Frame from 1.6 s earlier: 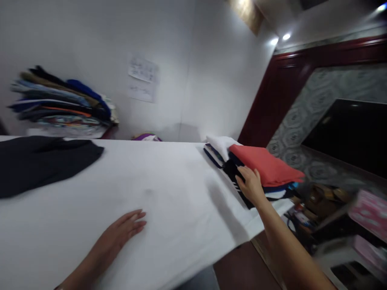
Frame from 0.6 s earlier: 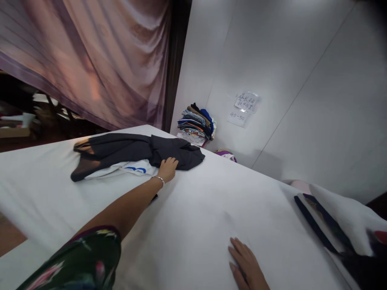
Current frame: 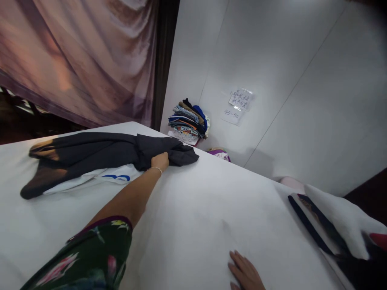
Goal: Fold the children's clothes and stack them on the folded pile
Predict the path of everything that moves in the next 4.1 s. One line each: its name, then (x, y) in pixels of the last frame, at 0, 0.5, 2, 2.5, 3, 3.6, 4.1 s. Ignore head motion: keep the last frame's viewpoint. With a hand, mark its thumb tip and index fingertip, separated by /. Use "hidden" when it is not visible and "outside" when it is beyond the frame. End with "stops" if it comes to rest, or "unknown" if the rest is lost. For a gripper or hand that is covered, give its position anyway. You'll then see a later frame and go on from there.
dark gray long-sleeved jacket: (124, 151) (148, 152) (221, 232) (251, 242) (238, 216) (265, 252) outside
left hand: (166, 158)/(166, 157) (219, 133)/(215, 133) (223, 201)/(211, 194) (229, 173)/(227, 180) unknown

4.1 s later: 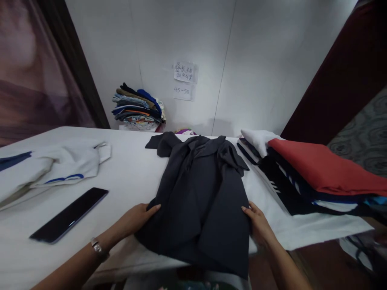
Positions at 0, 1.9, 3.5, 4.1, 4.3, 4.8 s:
dark gray long-sleeved jacket: (200, 197) (192, 198) (189, 199) (192, 198) stops
left hand: (160, 204)/(153, 214) (156, 190)/(160, 190) (141, 198)/(137, 196) (169, 192)/(167, 180) stops
right hand: (241, 207)/(239, 200) (214, 198)/(212, 189) (217, 198)/(216, 182) (232, 175)/(229, 169) (232, 168)/(239, 158) (260, 157)/(259, 155)

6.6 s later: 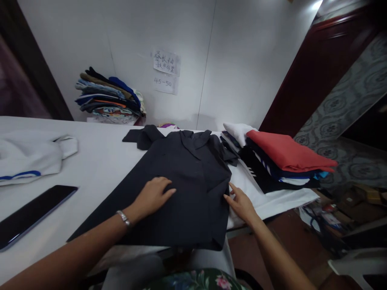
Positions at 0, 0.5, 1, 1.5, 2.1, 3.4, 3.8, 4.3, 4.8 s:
dark gray long-sleeved jacket: (181, 184) (178, 181) (181, 180) (180, 185) (176, 187) (172, 180) (167, 179) (166, 183) (173, 183)
left hand: (173, 191)/(171, 185) (194, 207)/(191, 210) unknown
right hand: (225, 194)/(227, 182) (213, 202)/(207, 194) (248, 215)/(244, 216) (216, 199)/(209, 198) (184, 163)/(190, 157) (188, 170)/(193, 163) stops

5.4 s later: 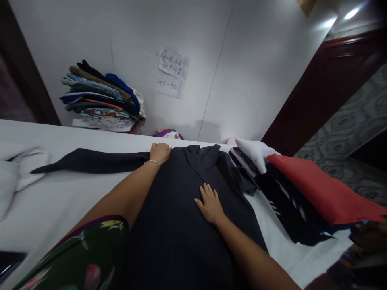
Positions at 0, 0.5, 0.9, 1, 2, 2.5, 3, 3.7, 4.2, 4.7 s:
dark gray long-sleeved jacket: (184, 208) (187, 199) (180, 197) (180, 199) (173, 223) (174, 230) (172, 228) (184, 214) (186, 216) (203, 228)
left hand: (171, 148)/(169, 150) (178, 151)/(175, 149) (164, 150)/(158, 150) (164, 146)/(159, 145) (147, 177)/(142, 172) (128, 220)/(120, 215) (106, 237)/(103, 226) (200, 281)/(204, 239) (211, 268)/(209, 237) unknown
right hand: (195, 200)/(200, 188) (195, 200)/(200, 187) (188, 198)/(190, 185) (188, 198)/(190, 185) (189, 197)/(192, 185) (199, 190)/(200, 180) (209, 190)/(205, 181) (247, 188)/(251, 179) (260, 169)/(254, 165) (239, 230)/(227, 224)

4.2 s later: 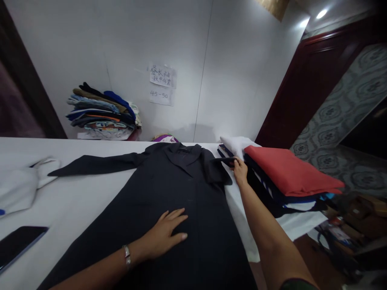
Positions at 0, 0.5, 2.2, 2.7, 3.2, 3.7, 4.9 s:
dark gray long-sleeved jacket: (169, 201) (169, 199) (155, 210) (160, 212) (165, 210) (160, 213) (165, 206)
right hand: (235, 160)/(232, 157) (200, 201)/(188, 196) (168, 239)/(167, 222) (183, 227)/(180, 214) (196, 236)/(192, 227) (191, 261)/(186, 242) (183, 185)/(188, 177)

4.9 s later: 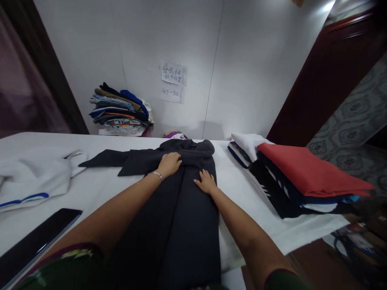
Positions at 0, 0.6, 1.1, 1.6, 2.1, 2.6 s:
dark gray long-sleeved jacket: (178, 197) (176, 196) (173, 195) (177, 194) (177, 205) (179, 209)
left hand: (180, 161)/(181, 158) (166, 160)/(169, 157) (159, 162)/(163, 160) (217, 218)/(219, 214) (175, 192)/(171, 192) (184, 198)/(181, 203)
right hand: (195, 179)/(199, 172) (198, 167)/(199, 162) unknown

